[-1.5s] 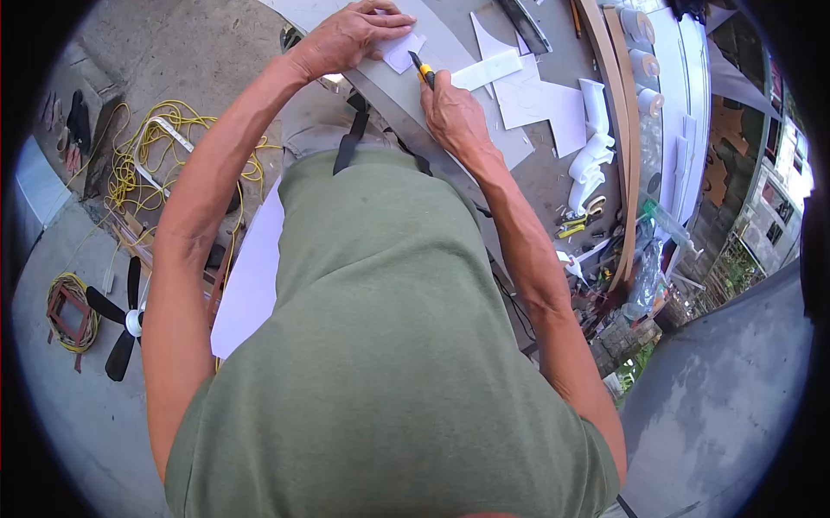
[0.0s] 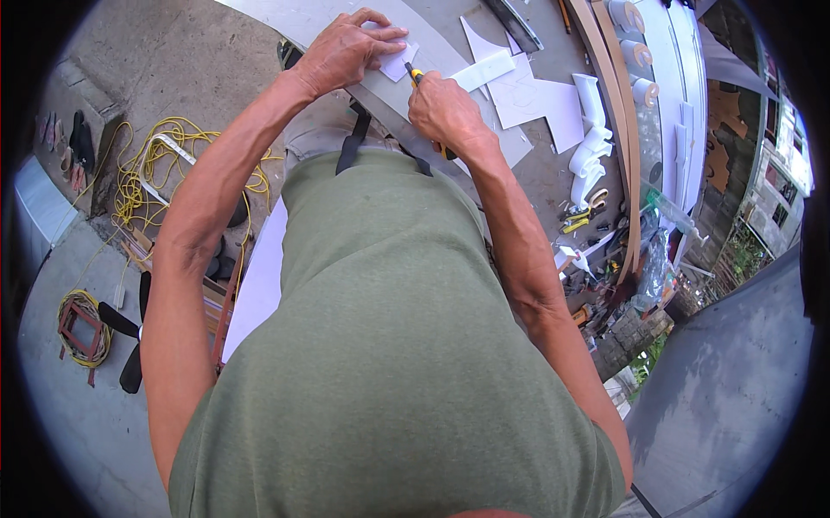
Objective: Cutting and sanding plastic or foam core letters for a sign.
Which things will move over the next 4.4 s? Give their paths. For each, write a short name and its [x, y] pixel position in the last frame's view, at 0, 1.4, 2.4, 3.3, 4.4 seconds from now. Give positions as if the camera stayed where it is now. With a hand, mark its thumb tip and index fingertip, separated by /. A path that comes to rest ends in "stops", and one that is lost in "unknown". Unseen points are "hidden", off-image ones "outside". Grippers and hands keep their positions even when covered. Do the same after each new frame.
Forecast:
yellow and black utility knife: [419, 80] [422, 85] [427, 100] [453, 86] [478, 114]
small white foam board piece: [398, 58] [397, 60] [394, 63] [393, 96] [392, 69]
left hand: [375, 55]/[404, 43] [376, 69]/[400, 48] [379, 83]/[393, 52] [390, 77]/[402, 63] [379, 62]/[386, 31]
right hand: [418, 88]/[432, 97] [418, 97]/[432, 106] [429, 116]/[440, 118] [420, 93]/[420, 73] [471, 100]/[469, 108]

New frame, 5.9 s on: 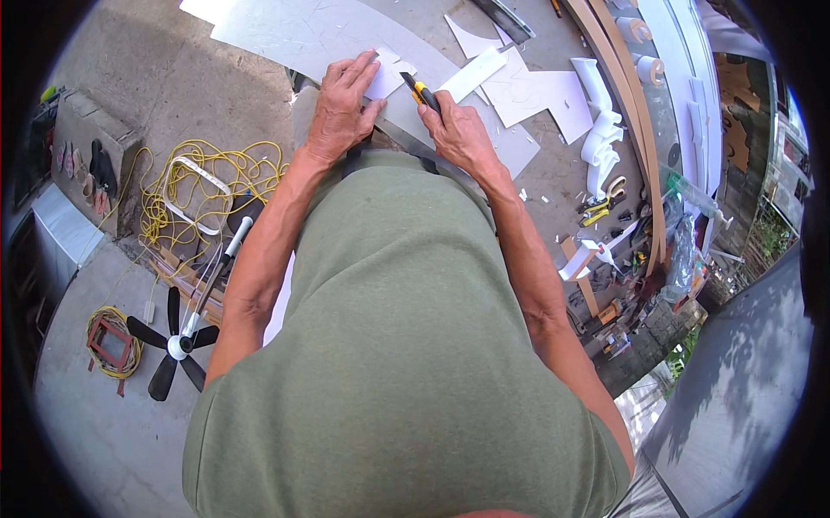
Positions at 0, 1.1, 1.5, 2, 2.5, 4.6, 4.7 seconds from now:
yellow and black utility knife: [427, 97] [437, 92] [434, 78] [416, 82] [412, 84] [427, 77] [428, 73]
right hand: [421, 109]/[436, 112] [420, 89]/[434, 91] [427, 87]/[442, 94] [411, 96]/[430, 96] [409, 96]/[428, 96] [420, 89]/[439, 94] [422, 87]/[442, 91]

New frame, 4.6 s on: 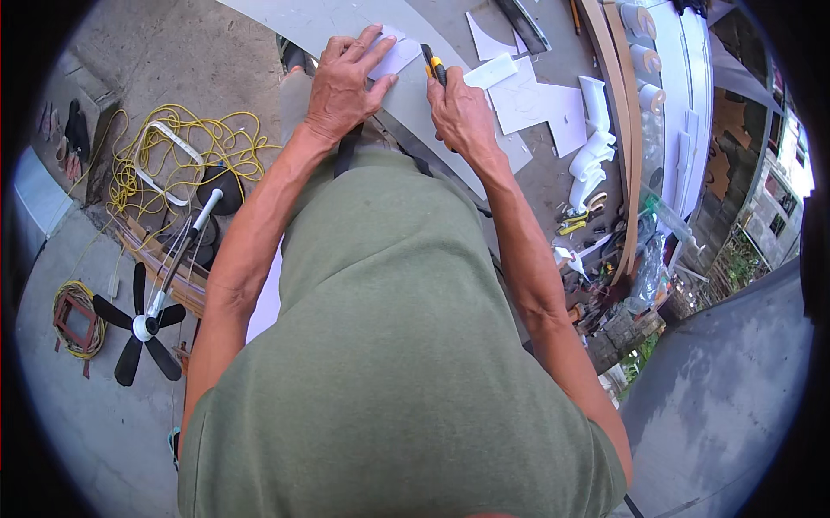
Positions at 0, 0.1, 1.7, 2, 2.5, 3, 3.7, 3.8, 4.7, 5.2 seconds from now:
small white foam board piece: [396, 53] [399, 50] [395, 47] [396, 47] [397, 50] [398, 49] [413, 65] stops
left hand: [390, 75]/[395, 40] [390, 76]/[400, 44] [382, 72]/[405, 46] [385, 73]/[405, 46] [386, 74]/[402, 47] [389, 76]/[404, 48] [408, 90]/[414, 58] stops
right hand: [428, 82]/[445, 89] [430, 80]/[449, 87] [434, 77]/[453, 81] [429, 75]/[448, 83] [423, 76]/[437, 87] [422, 80]/[435, 92] [450, 79]/[461, 82] [447, 82]/[459, 84] [434, 79]/[448, 93] [429, 83]/[444, 95]

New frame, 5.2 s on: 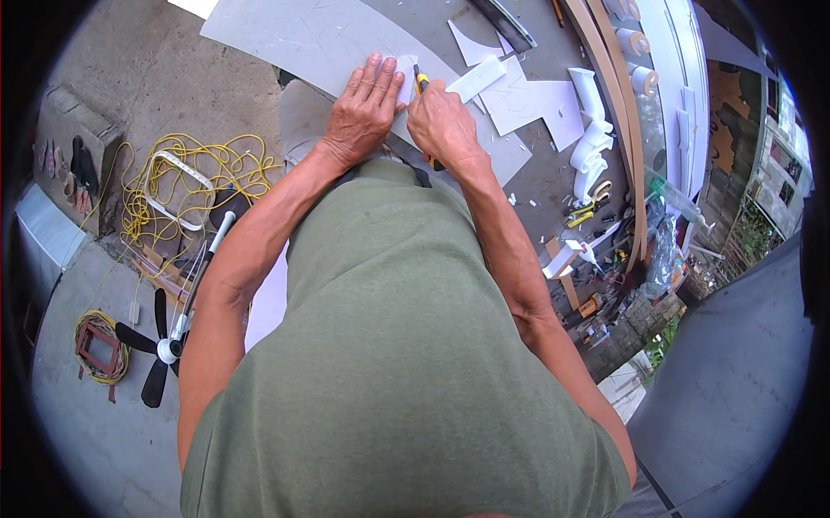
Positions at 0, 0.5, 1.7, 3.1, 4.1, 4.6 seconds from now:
yellow and black utility knife: [424, 85] [435, 66] [425, 82] [431, 81] stops
left hand: [398, 103]/[400, 73] [402, 111]/[400, 74] [399, 106]/[402, 69] [407, 92]/[412, 59] [407, 95]/[416, 62] unknown
right hand: [418, 95]/[434, 104] [444, 78]/[454, 80] [419, 94]/[434, 101] [434, 98]/[446, 96] stops

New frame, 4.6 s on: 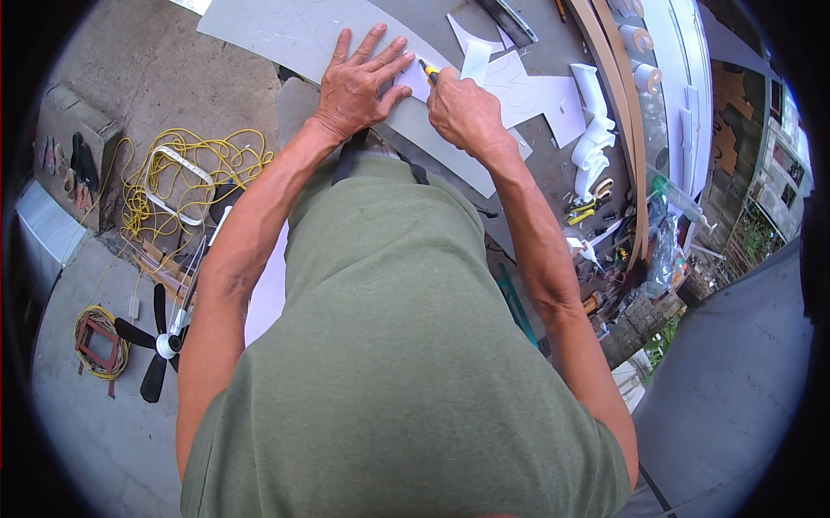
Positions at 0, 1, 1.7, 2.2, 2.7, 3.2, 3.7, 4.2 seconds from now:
yellow and black utility knife: [432, 75] [440, 72] [430, 83] [429, 86] [436, 113] [458, 84] [428, 107] [431, 110]
small white foam board piece: [417, 77] [422, 75] [427, 78] [425, 78] [429, 78] [425, 67] [412, 76] [394, 74]
right hand: [435, 87]/[449, 92] [449, 81]/[459, 83] [431, 93]/[444, 101] [429, 99]/[443, 103] [433, 112]/[445, 122] [451, 82]/[456, 74] [424, 99]/[427, 93] [426, 116]/[440, 122]

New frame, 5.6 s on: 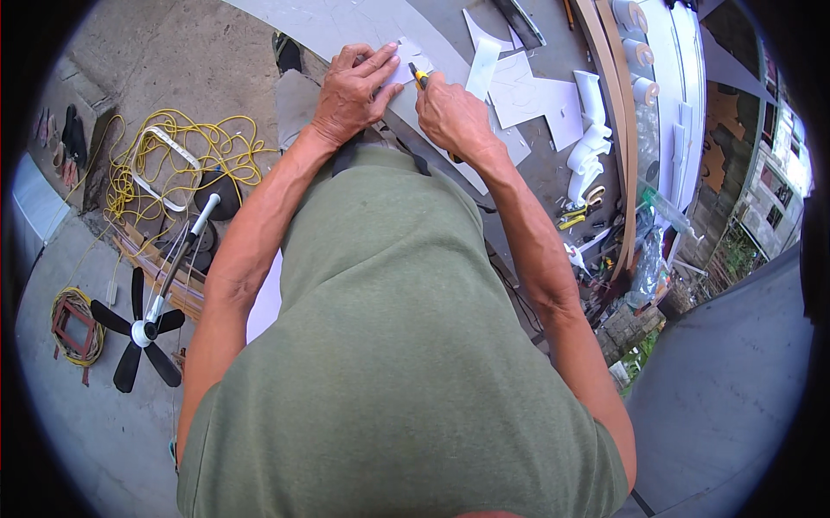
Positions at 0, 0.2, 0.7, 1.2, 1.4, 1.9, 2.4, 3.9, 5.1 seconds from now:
yellow and black utility knife: [423, 82] [426, 83] [430, 74] [428, 84] [429, 88] [432, 86] [430, 87] [434, 107] [495, 108]
small white foam board piece: [407, 62] [410, 61] [412, 60] [410, 63] [410, 64] [412, 65] [413, 65] [419, 73] [442, 84]
left hand: [397, 87]/[397, 58] [397, 85]/[399, 58] [397, 86]/[401, 57] [397, 89]/[402, 61] [397, 89]/[401, 61] [397, 88]/[403, 62] [402, 90]/[408, 60] [408, 91]/[415, 66] [442, 70]/[444, 72]
right hand: [421, 93]/[439, 98] [425, 92]/[443, 98] [438, 83]/[456, 87] [433, 97]/[450, 100] [435, 97]/[450, 100] [447, 93]/[459, 95] [435, 99]/[453, 101] [442, 122]/[451, 123] [462, 103]/[470, 90]

